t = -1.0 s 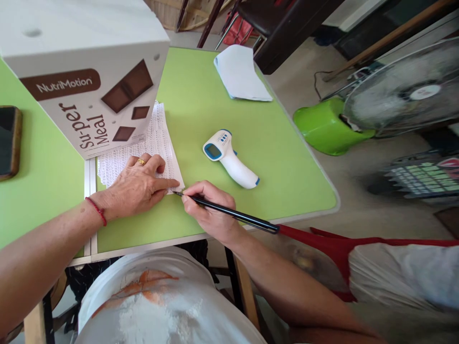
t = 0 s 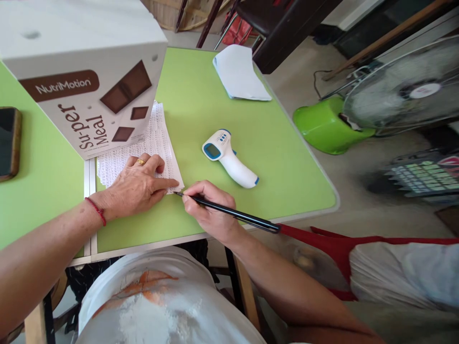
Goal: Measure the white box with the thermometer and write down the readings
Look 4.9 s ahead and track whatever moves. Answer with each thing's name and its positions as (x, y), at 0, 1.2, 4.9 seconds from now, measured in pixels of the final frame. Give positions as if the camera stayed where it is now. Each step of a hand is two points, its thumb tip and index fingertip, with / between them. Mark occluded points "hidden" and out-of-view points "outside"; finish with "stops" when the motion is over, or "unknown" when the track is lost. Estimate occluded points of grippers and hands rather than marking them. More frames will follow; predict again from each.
black pen: (227, 210) (228, 209) (179, 187)
right hand: (185, 196)/(186, 200) (186, 196)/(188, 200) (163, 187)/(156, 178)

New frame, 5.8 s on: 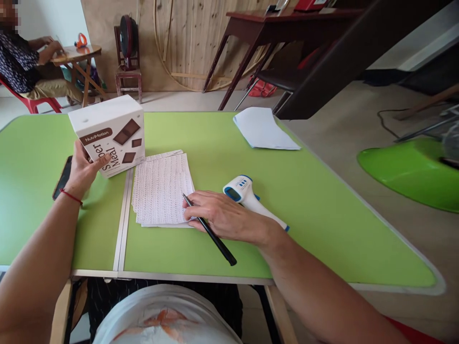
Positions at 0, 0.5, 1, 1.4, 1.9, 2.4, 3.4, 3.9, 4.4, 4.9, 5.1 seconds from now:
white Super Meal box: (110, 137) (99, 135) stops
black pen: (209, 229) (209, 230) (212, 225) (209, 223) (239, 262) (250, 224) (213, 210) (219, 192) (216, 190) (215, 200) (206, 198)
stack of written paper sheets: (163, 190) (163, 190) (165, 190) (166, 190) (168, 229) (169, 224) (171, 215) (168, 198) (169, 198) (165, 196) (163, 195)
left hand: (112, 158)/(96, 140) (96, 149)/(68, 126) (135, 205)/(150, 173) (145, 192)/(158, 189) (141, 220)/(161, 214) (146, 192)/(152, 189) (154, 193)/(158, 185) (158, 180)/(157, 184) (161, 187)/(156, 182) (157, 185)/(154, 179) (157, 181)/(153, 178)
right hand: (189, 218)/(192, 224) (190, 217)/(194, 225) (195, 212)/(193, 219) (192, 215)/(192, 216) (198, 253)/(207, 262) (207, 250)/(204, 212) (188, 183)/(185, 178) (189, 175)/(195, 178) (189, 175)/(193, 166) (192, 185)/(188, 180) (185, 189)/(185, 178)

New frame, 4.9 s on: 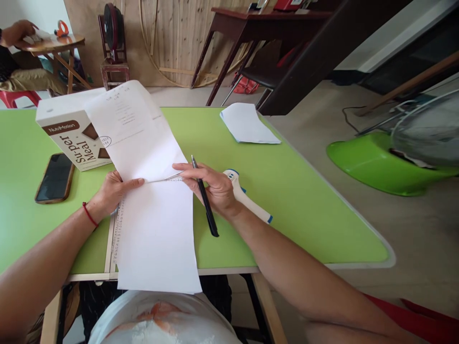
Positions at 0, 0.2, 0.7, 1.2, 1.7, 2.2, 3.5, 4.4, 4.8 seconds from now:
black pen: (204, 196) (196, 194) (201, 190) (206, 190) (201, 191) (214, 194) (215, 195) stops
stack of written paper sheets: (156, 194) (154, 193) (161, 195) (163, 212) (163, 217) (163, 225) (164, 229) (162, 231) (164, 233)
left hand: (147, 183)/(144, 177) (147, 179)/(143, 176) (147, 185)/(145, 171) (144, 179)/(141, 165) (149, 181)/(147, 177) (152, 190)/(147, 188) (152, 187)/(149, 179) (152, 184)/(150, 189) (154, 187)/(151, 189)
right hand: (182, 181)/(178, 177) (175, 186)/(174, 175) (181, 183)/(181, 168) (185, 183)/(185, 167) (183, 183)/(181, 172) (188, 176)/(187, 175) (182, 178)/(195, 175) stops

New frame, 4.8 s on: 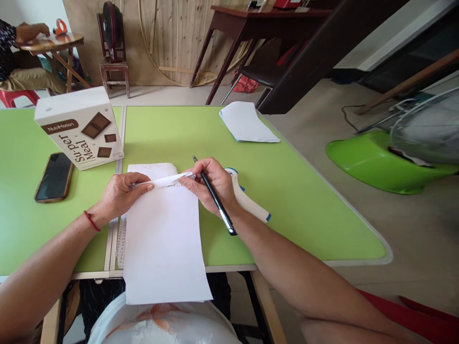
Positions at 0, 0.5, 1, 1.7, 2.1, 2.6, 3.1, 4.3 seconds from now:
black pen: (214, 196) (197, 215) (298, 207) (204, 176) (200, 176) (175, 204) (177, 201) (181, 199)
stack of written paper sheets: (163, 231) (164, 190) (190, 173) (170, 214) (170, 217) (167, 219) (167, 219) (174, 223)
left hand: (153, 185)/(151, 188) (143, 172)/(139, 167) (161, 195)/(134, 142) (149, 210)/(135, 195) (171, 233)/(168, 186) (155, 232)/(161, 193) (128, 223)/(148, 188) (128, 224)/(148, 182)
right hand: (177, 180)/(194, 175) (170, 202)/(184, 192) (215, 173)/(226, 173) (179, 184)/(191, 175) (177, 186)/(189, 176) (165, 196)/(159, 180) (168, 197)/(169, 191) (171, 196)/(171, 185)

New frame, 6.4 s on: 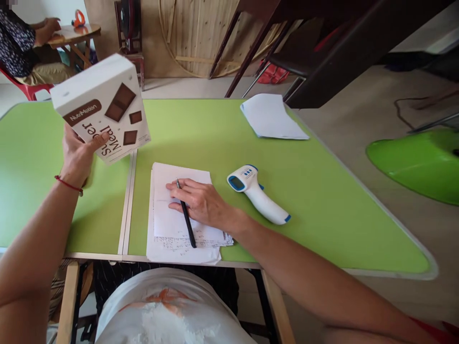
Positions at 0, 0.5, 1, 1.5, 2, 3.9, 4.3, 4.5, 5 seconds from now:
white Super Meal box: hidden (172, 152) (168, 148) (170, 160) (171, 159) hidden (134, 125) stops
black pen: (186, 214) (200, 252) (185, 198) (185, 198) (185, 198) (185, 198) (185, 198) (185, 198) (218, 162)
white and blue infrared thermometer: (257, 195) (257, 195) (257, 195) (267, 180) (193, 182) (231, 172) (231, 172) (225, 163) (225, 163)
right hand: (170, 203)/(168, 196) (198, 218)/(186, 217) (220, 196)/(224, 181) (233, 192)/(239, 184) (178, 193)/(176, 188) (228, 182)/(229, 165) (231, 182)/(234, 165) (215, 187)/(211, 180) (213, 178)/(213, 180)

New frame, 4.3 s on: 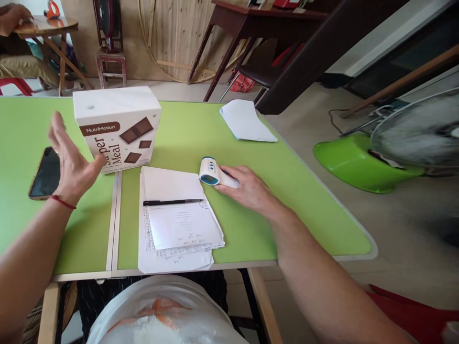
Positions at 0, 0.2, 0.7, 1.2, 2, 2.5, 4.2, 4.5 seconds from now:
black pen: (174, 202) (174, 202) (206, 165) (185, 187) (188, 192) (185, 190) (195, 186) (184, 196)
stack of written paper sheets: (178, 221) (178, 221) (178, 221) (180, 226) (180, 226) (178, 225) (199, 245) (184, 243)
right hand: (217, 184)/(218, 168) (204, 191)/(199, 183) (203, 182)/(203, 184) (175, 172)/(172, 174) (180, 176)/(177, 179) (179, 177)/(175, 179) (198, 168)/(201, 173) (181, 183)/(180, 187)

